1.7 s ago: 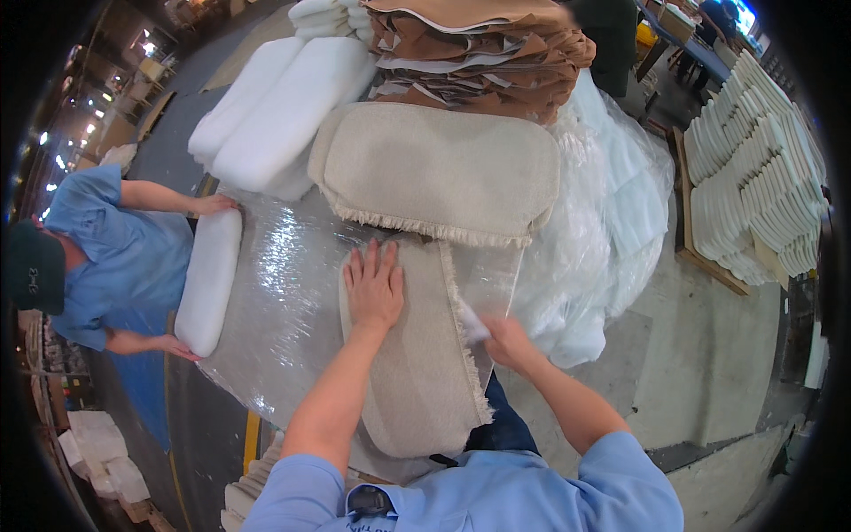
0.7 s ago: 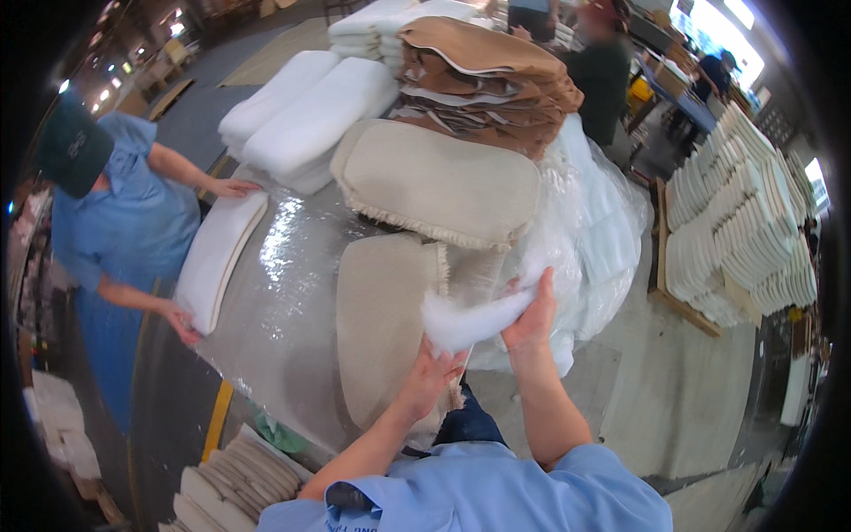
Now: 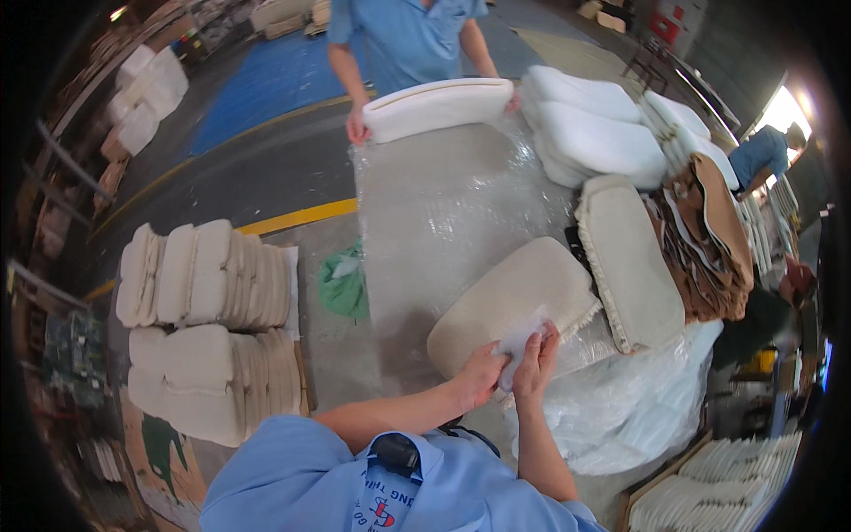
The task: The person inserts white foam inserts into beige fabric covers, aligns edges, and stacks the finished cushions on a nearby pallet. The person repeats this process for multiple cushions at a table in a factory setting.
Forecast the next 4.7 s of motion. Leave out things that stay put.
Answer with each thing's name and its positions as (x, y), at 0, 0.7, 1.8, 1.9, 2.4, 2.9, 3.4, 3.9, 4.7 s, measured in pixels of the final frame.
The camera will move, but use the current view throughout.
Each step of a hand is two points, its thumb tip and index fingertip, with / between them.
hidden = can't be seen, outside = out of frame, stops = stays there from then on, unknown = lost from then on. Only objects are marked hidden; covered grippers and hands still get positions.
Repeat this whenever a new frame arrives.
white fiber batting scrap: (517, 346) (355, 269) hidden hidden hidden hidden hidden hidden hidden
left hand: (512, 358)/(520, 345) (339, 280)/(342, 268) (361, 274)/(367, 272) (342, 276)/(346, 272) (430, 339)/(412, 335) (429, 293)/(404, 278) (418, 291)/(415, 292) (429, 300)/(419, 288) (428, 299)/(408, 277)
right hand: (534, 334)/(531, 324) (505, 309)/(519, 293) (494, 320)/(511, 302) (493, 318)/(509, 300) (538, 277)/(551, 249) (521, 348)/(524, 311) (490, 304)/(502, 269) (441, 366)/(436, 328) (461, 342)/(455, 318)

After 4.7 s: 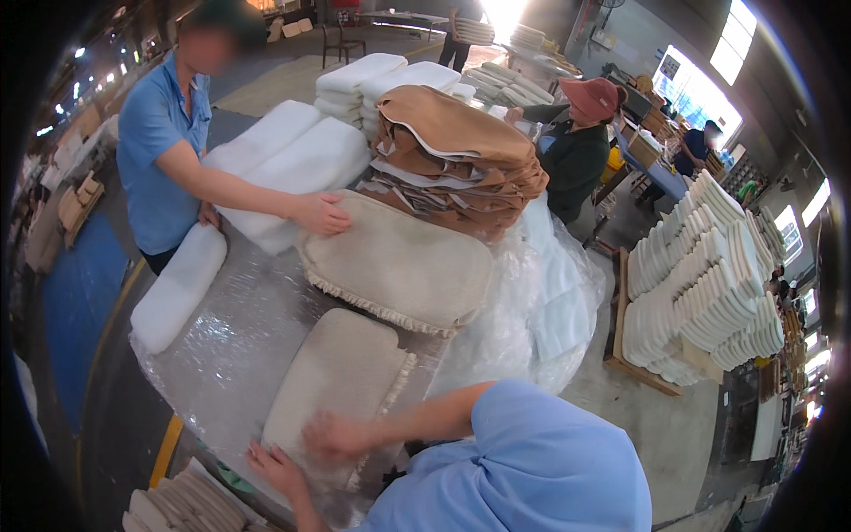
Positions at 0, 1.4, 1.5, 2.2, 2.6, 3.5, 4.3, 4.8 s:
beige fabric-covered cushion: (336, 392) (336, 395) (336, 395) (336, 395) (336, 395) (331, 405) (368, 449) (385, 457)
left hand: (279, 441)/(254, 437) (357, 450)/(341, 414) (356, 450)/(342, 414) (358, 447)/(343, 414) (365, 443)/(348, 413) (247, 464)/(261, 457) (289, 506)/(295, 492) (307, 462)/(306, 467)
right hand: (329, 453)/(308, 439) (347, 372)/(334, 336) unknown

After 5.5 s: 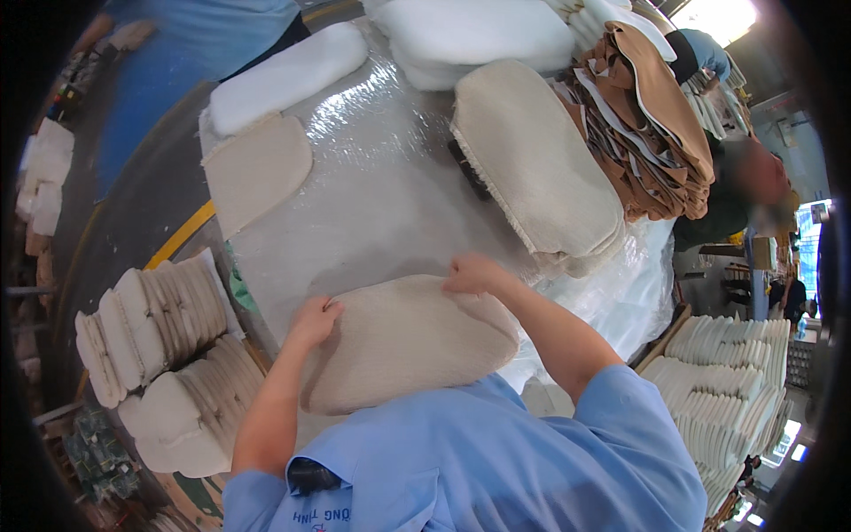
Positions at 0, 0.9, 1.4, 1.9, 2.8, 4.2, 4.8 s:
beige fabric-covered cushion: (410, 343) (405, 347) (406, 334) (400, 329) (390, 275) (397, 289) (391, 293)
left hand: (342, 305)/(333, 311) (338, 290)/(331, 303) (295, 323)/(301, 324) (262, 349)/(293, 353) (280, 310)/(277, 304) (311, 341)/(325, 327) (338, 301)/(311, 278)
right hand: (444, 288)/(456, 281) (449, 258)/(449, 266) (478, 268)/(472, 259) (522, 279)/(483, 291) (484, 237)/(489, 223) (351, 369)/(323, 336) (431, 277)/(421, 242)

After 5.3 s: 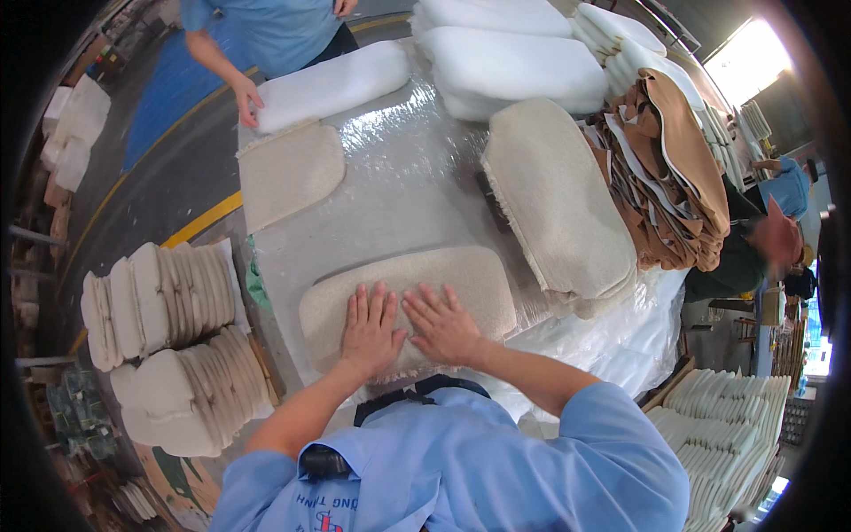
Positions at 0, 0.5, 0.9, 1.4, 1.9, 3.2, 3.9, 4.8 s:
beige fabric-covered cushion: (407, 309) (407, 309) (401, 308) (401, 321) (407, 327) (372, 369) (376, 335) (399, 310)
left hand: (404, 332)/(391, 293) (373, 380)/(375, 353) (297, 310)/(301, 307) (269, 308)/(300, 306) (287, 318)/(309, 311) (317, 343)/(328, 325) (255, 283)/(288, 277) (325, 325)/(324, 306)
right hand: (417, 335)/(412, 296) (465, 319)/(459, 293) (485, 269)/(504, 258) (540, 298)/(510, 306) (547, 315)/(511, 309) (416, 352)/(418, 332) (523, 330)/(481, 317) (417, 297)/(442, 265)

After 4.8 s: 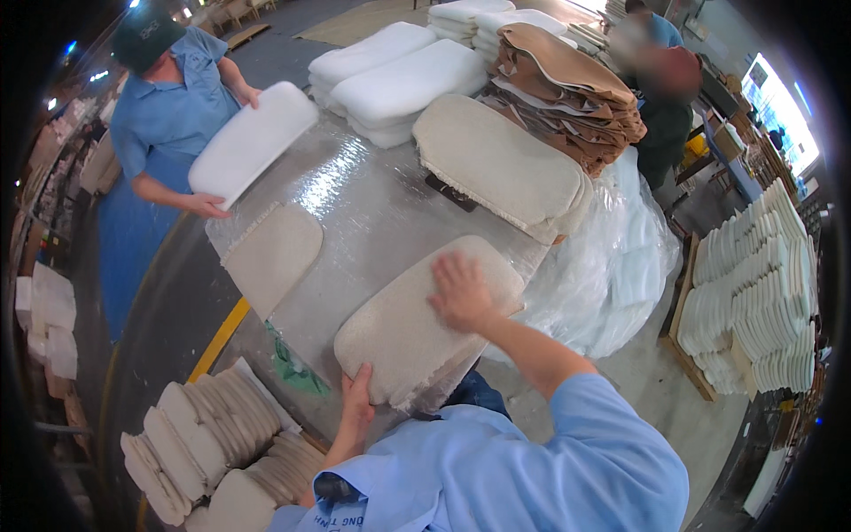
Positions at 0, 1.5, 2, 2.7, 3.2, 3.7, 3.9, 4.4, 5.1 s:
beige fabric-covered cushion: (423, 319) (425, 318) (457, 329) (456, 345) (436, 336) (484, 350) (467, 350) (429, 354) (441, 333)
left hand: (367, 362)/(359, 351) (355, 366)/(368, 353) (402, 391)/(385, 360) (393, 398)/(379, 380) (341, 397)/(325, 371) (364, 417)/(367, 384) (362, 422)/(358, 396) (298, 389)/(304, 371) (322, 395)/(338, 383)
right hand: (431, 296)/(436, 261) (393, 398)/(370, 378) (555, 235)/(536, 246) (550, 260)/(520, 275) (504, 258)/(492, 247) (530, 255)/(510, 279) (532, 237)/(517, 270) (525, 281)/(493, 287) (516, 241)/(492, 267)

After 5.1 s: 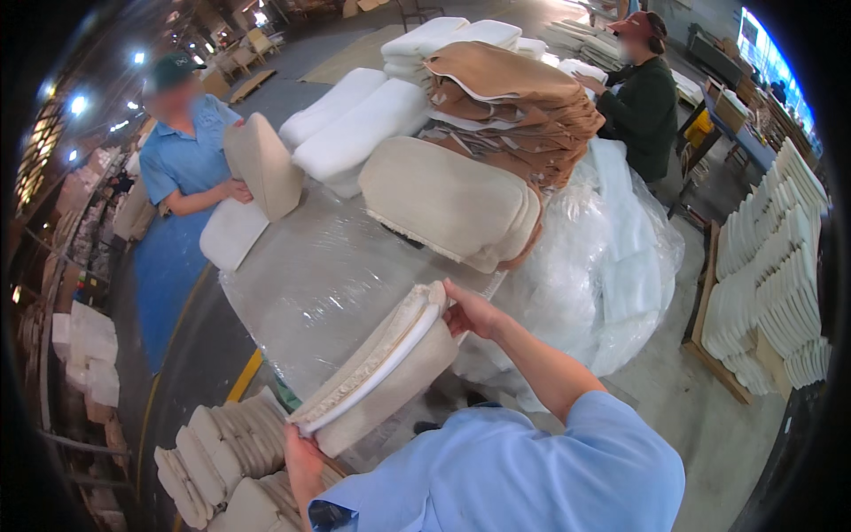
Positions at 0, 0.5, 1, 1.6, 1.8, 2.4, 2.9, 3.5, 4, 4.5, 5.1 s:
beige fabric-covered cushion: (379, 370) (370, 348) (377, 357) (389, 351) (386, 353) (392, 353) (393, 338) (394, 336) (388, 335) (385, 330) (377, 330)
left hand: (287, 418)/(303, 410) (353, 441)/(333, 425) (362, 384)/(356, 355) (369, 265)/(373, 265) (370, 261)/(378, 262) (377, 267)/(380, 257) (367, 265)/(377, 256) (372, 258)/(382, 250) (372, 265)/(373, 250) (369, 263)/(371, 249) (363, 267)/(369, 261)
right hand: (443, 280)/(428, 306) (394, 246)/(397, 253) (375, 268)/(375, 251) (381, 256)/(386, 250) (382, 259)/(388, 251) (389, 259)/(388, 255) (407, 220)/(392, 236) (394, 222)/(375, 230) (382, 264)/(378, 247) (382, 256)/(381, 255) (379, 262)/(378, 263)

